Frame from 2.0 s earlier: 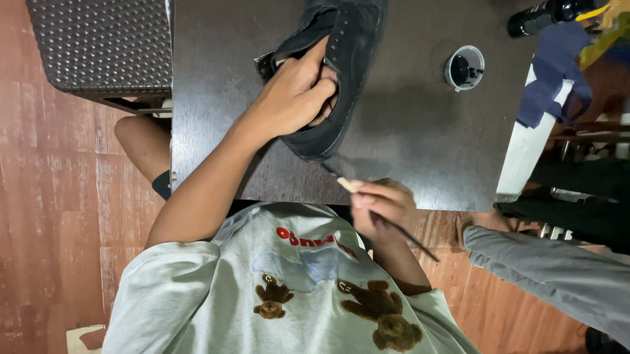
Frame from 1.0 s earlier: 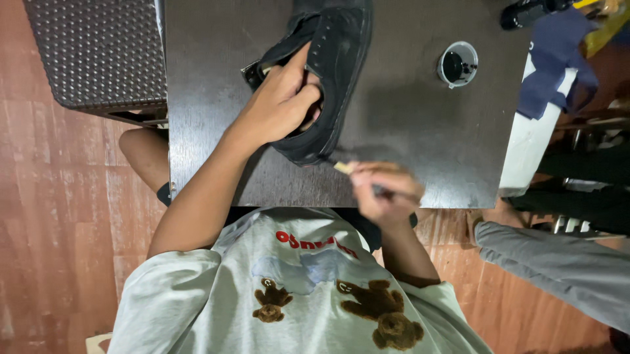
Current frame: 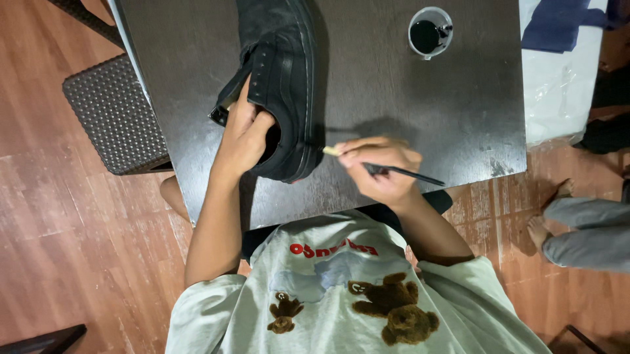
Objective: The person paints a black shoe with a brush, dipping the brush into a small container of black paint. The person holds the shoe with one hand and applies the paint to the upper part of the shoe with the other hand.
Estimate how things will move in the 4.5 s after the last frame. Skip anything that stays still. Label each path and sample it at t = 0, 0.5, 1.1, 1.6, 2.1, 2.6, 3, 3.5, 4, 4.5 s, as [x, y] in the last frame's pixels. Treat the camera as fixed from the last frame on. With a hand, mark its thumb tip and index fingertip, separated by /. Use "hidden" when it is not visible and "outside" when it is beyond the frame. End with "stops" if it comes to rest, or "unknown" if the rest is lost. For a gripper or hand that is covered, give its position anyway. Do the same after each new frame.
thin black-handled paintbrush: [372, 165] [364, 173] [368, 155] [365, 159] [378, 149] [374, 142] [361, 166] [374, 165] [365, 166] [370, 178]
right hand: [340, 161]/[346, 169] [337, 166]/[341, 171] [339, 151]/[347, 155] [336, 156]/[344, 156] [344, 148]/[354, 151] [342, 142]/[348, 146] [331, 160]/[340, 162] [336, 163]/[344, 166] [333, 164]/[343, 167] [339, 165]/[348, 172]

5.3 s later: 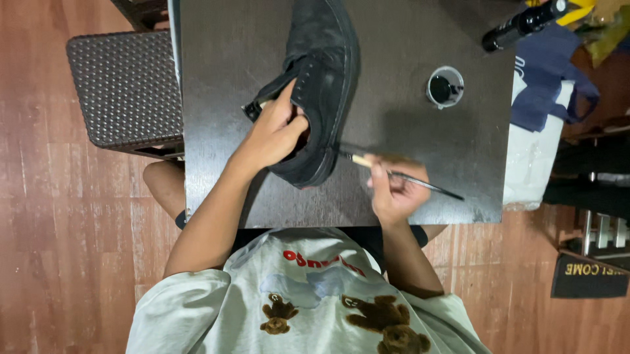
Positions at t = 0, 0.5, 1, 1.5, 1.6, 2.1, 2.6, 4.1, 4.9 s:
black sneaker: [318, 87] [317, 87] [319, 87] [319, 84] [318, 87] [309, 86] [269, 89] [345, 95] [351, 116]
thin black-handled paintbrush: [396, 174] [368, 182] [372, 205] [375, 204] [366, 196] [459, 165] [480, 181] [484, 122] [477, 201]
left hand: [302, 123]/[313, 82] [304, 124]/[319, 89] [305, 125]/[318, 86] [304, 123]/[320, 86] [302, 123]/[317, 86] [278, 113]/[288, 110] [229, 120]/[243, 96] [347, 194]/[323, 180] [338, 108]/[361, 135]
right hand: [368, 164]/[374, 173] [353, 177]/[361, 182] [348, 188]/[352, 197] [351, 188]/[354, 198] [347, 186]/[351, 194] [449, 157]/[454, 159] [472, 171]/[476, 175] [475, 111]/[475, 108] [480, 200]/[483, 203]

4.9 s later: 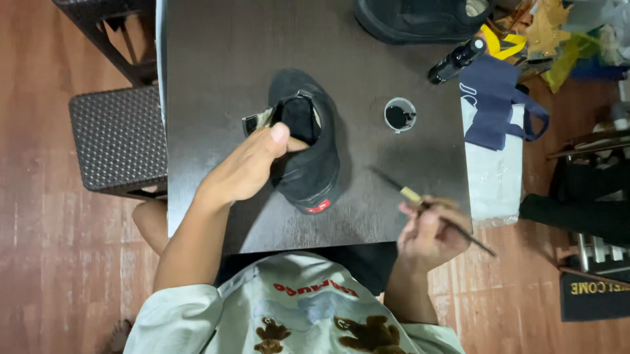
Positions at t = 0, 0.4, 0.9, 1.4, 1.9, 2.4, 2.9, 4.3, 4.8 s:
thin black-handled paintbrush: [431, 210] [386, 245] [385, 243] [382, 240] [383, 242] [388, 236] [402, 227] [387, 229] [390, 225]
left hand: [288, 133]/[316, 156] [307, 135]/[283, 182] [314, 134]/[278, 179] [313, 137]/[277, 181] [317, 140]/[278, 183] [318, 141]/[280, 184] [321, 148]/[280, 187] [286, 161]/[290, 198] [275, 168]/[309, 179]
right hand: [433, 209]/[438, 212] [362, 242]/[369, 247] [362, 236]/[368, 242] [362, 233]/[364, 239] [361, 232]/[362, 239] [367, 227]/[367, 236] [375, 222]/[379, 227] [364, 217]/[367, 223] [368, 213]/[369, 219]

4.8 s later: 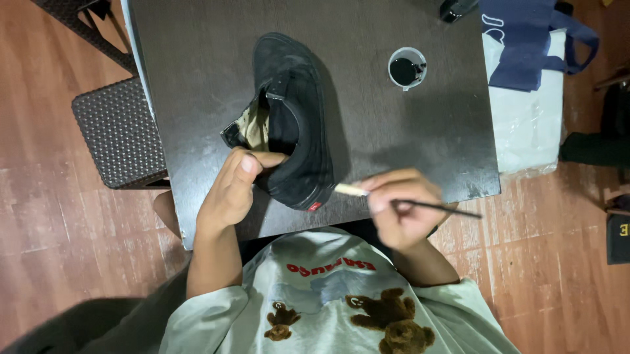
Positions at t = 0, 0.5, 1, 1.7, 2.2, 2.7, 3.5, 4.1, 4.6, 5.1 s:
thin black-handled paintbrush: [399, 201] [397, 216] [399, 225] [410, 199] [502, 86] [459, 79] [454, 198] [424, 201] [429, 208] [428, 207]
left hand: [262, 155]/[305, 160] [267, 154]/[308, 157] [269, 154]/[306, 154] [263, 147]/[305, 156] [281, 137]/[270, 181] [271, 128]/[257, 176] [297, 113]/[265, 165] [298, 122]/[262, 169] [295, 124]/[260, 171] [294, 130]/[259, 174]
right hand: [373, 190]/[376, 196] [360, 206]/[363, 212] [364, 207]/[367, 219] [372, 196]/[377, 208] [490, 81]/[494, 80] [444, 74]/[445, 72] [439, 193]/[473, 197] [388, 197]/[414, 200] [389, 200]/[414, 203] [380, 200]/[398, 205]

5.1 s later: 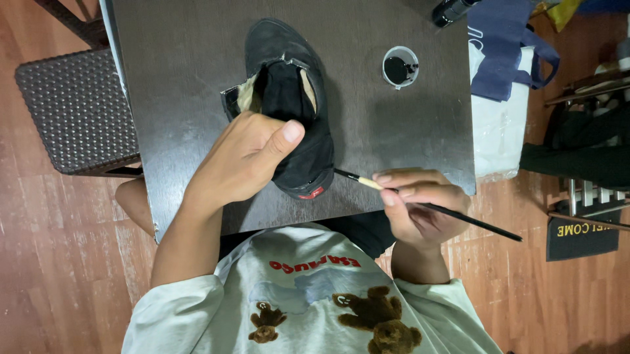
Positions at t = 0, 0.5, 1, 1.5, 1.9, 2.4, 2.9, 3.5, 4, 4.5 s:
thin black-handled paintbrush: [425, 204] [412, 199] [404, 209] [403, 196] [416, 199] [396, 225] [398, 222] [404, 199] [400, 177] [401, 190]
left hand: [299, 118]/[256, 164] [292, 123]/[253, 168] [290, 126]/[254, 167] [285, 126]/[250, 170] [283, 129]/[249, 171] [285, 129]/[250, 171] [285, 129]/[250, 171] [279, 135]/[247, 178] [269, 142]/[241, 181] [261, 143]/[239, 182]
right hand: [378, 195]/[396, 200] [369, 193]/[382, 203] [362, 196]/[379, 209] [369, 190]/[388, 194] [375, 187]/[395, 197] [352, 211]/[366, 218] [353, 210]/[366, 218] [366, 192]/[379, 196] [367, 174]/[383, 176] [361, 184]/[377, 187]

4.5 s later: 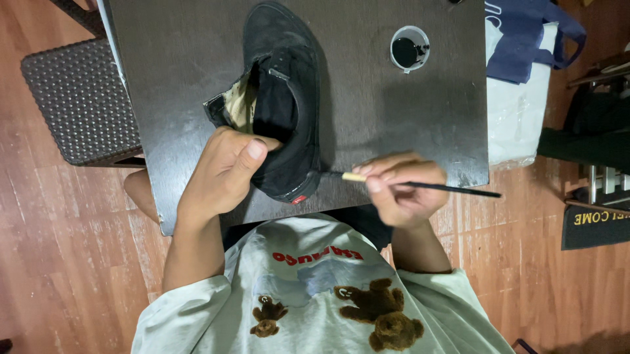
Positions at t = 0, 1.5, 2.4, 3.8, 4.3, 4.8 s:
thin black-handled paintbrush: [408, 184] [387, 229] [402, 222] [401, 217] [405, 191] [402, 184]
left hand: [261, 136]/[240, 176] [281, 131]/[246, 176] [296, 132]/[254, 174] [282, 130]/[247, 176] [268, 131]/[240, 177] [268, 132]/[240, 176]
right hand: [366, 177]/[384, 180] [348, 216]/[359, 224] [353, 210]/[365, 219] [370, 198]/[383, 205] [362, 187]/[379, 192] [365, 180]/[382, 185]

